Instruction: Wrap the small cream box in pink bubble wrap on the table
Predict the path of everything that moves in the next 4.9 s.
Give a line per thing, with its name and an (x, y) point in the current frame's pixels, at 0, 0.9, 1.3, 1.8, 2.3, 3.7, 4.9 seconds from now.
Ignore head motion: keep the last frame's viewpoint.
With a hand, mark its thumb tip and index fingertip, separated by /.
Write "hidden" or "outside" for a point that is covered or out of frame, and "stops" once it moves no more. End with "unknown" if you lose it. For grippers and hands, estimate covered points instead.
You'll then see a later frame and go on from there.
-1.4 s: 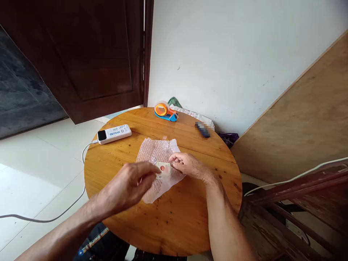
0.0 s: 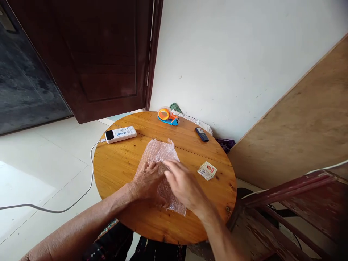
small cream box with red logo: (207, 171) (207, 171) (207, 171) (207, 171) (207, 171) (167, 170) (166, 169)
pink bubble wrap sheet: (162, 175) (164, 174) (163, 176) (162, 175) (162, 176) (162, 176) (166, 163)
left hand: (166, 205)/(166, 172) (167, 192)/(168, 163) (168, 201)/(172, 175) (177, 206)/(177, 186) (176, 213)/(179, 184) (158, 197)/(159, 165) (161, 167)/(159, 168)
right hand: (170, 168)/(163, 161) (174, 162)/(174, 153) (173, 162)/(174, 153) (176, 160)/(174, 152) (192, 165)/(194, 150) (166, 175)/(167, 164) (180, 163)/(171, 156)

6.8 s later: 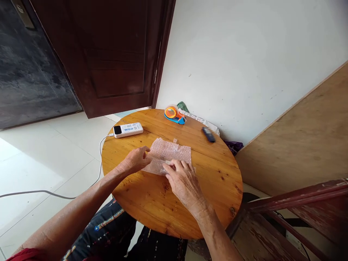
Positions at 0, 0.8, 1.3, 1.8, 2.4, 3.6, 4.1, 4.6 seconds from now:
pink bubble wrap sheet: (168, 159) (175, 156) (179, 162) (180, 164) (179, 160) (175, 158) (174, 156) (173, 160)
left hand: (148, 158)/(149, 152) (166, 160)/(165, 158) (170, 169)/(173, 165) (172, 167)/(174, 162) (172, 167)/(175, 161) (175, 164)/(176, 156) (172, 167)/(174, 151) (167, 170)/(174, 153)
right hand: (170, 173)/(164, 168) (167, 170)/(165, 157) (196, 176)/(200, 169) (191, 169)/(201, 161) (184, 165)/(188, 156) (176, 160)/(178, 153) (177, 169)/(176, 154) (186, 165)/(185, 154)

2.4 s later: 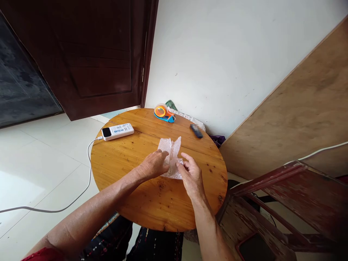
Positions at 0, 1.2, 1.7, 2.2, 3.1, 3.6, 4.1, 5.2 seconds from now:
small cream box with red logo: hidden hidden hidden hidden hidden hidden (165, 169) (177, 165)
pink bubble wrap sheet: (171, 158) (168, 156) (166, 154) (166, 158) (167, 158) (172, 162) (169, 160) (165, 173)
left hand: (166, 165)/(167, 159) (168, 162)/(169, 154) (166, 165)/(167, 149) (161, 168)/(166, 151) (160, 169)/(166, 152) (171, 172)/(169, 154) (154, 160)/(157, 152) (165, 190)/(162, 159)
right hand: (177, 162)/(180, 153) (169, 158)/(171, 151) (171, 167)/(168, 152) (179, 162)/(178, 152) (170, 173)/(178, 155) (187, 170)/(184, 160) (176, 167)/(174, 159) (179, 171)/(180, 159)

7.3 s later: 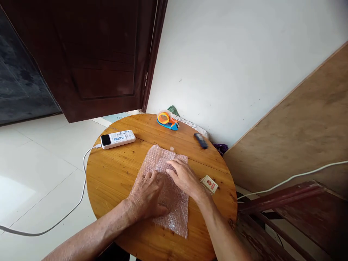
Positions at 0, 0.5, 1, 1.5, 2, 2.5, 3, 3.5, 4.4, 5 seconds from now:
small cream box with red logo: (209, 185) (209, 185) (209, 185) (171, 180) (165, 182) (164, 182) (164, 183) (165, 184) (166, 186) hidden
pink bubble wrap sheet: (166, 188) (166, 188) (166, 188) (166, 188) (166, 188) (169, 197) (176, 190) (177, 183) (174, 179) (173, 176)
right hand: (168, 168)/(164, 164) (186, 241)/(174, 227) (229, 200)/(232, 180) (175, 188)/(173, 172) (168, 190)/(163, 174) (168, 191)/(166, 174) (167, 190)/(166, 174) (184, 190)/(172, 171) (174, 182)/(177, 186) (168, 195)/(162, 192)

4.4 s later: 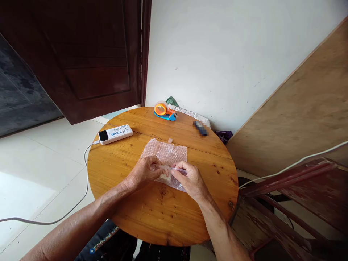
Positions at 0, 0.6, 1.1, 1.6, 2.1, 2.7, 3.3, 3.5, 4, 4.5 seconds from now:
pink bubble wrap sheet: (166, 164) (165, 160) (161, 160) (162, 159) (174, 166) (174, 166) (169, 160) (168, 161) (167, 157) (167, 162)
left hand: (162, 170)/(158, 171) (163, 169)/(162, 165) (140, 162)/(142, 156) (148, 167)/(150, 165) (158, 176)/(162, 175) (165, 173)/(161, 175) (168, 171)/(165, 173) (164, 174)/(167, 157) (166, 174)/(167, 156) (163, 177)/(173, 167)
right hand: (172, 170)/(176, 174) (166, 181)/(160, 180) (164, 177)/(159, 176) (162, 177)/(160, 174) (182, 173)/(181, 166) (181, 172)/(190, 160) (168, 165)/(170, 155) (170, 169)/(168, 155) (168, 180)/(161, 154) (175, 162)/(174, 148)

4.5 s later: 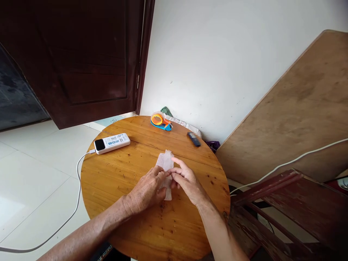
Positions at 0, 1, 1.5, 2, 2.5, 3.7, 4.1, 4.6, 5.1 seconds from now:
pink bubble wrap sheet: (165, 173) (165, 171) (165, 173) (164, 191) (164, 185) (163, 180) stops
left hand: (161, 189)/(170, 178) (160, 189)/(171, 181) (159, 185)/(160, 179) (161, 191)/(164, 182) (159, 189)/(162, 179) (166, 183)/(160, 158) (163, 181)/(158, 158) (163, 176)/(160, 158) (161, 180)/(159, 159)
right hand: (173, 174)/(171, 158) (168, 164)/(166, 163) (169, 174)/(168, 175) (171, 193)/(165, 191) (168, 190)/(165, 182) (166, 169)/(164, 172) (165, 164)/(162, 166) (165, 170)/(159, 171) (166, 171)/(161, 171)

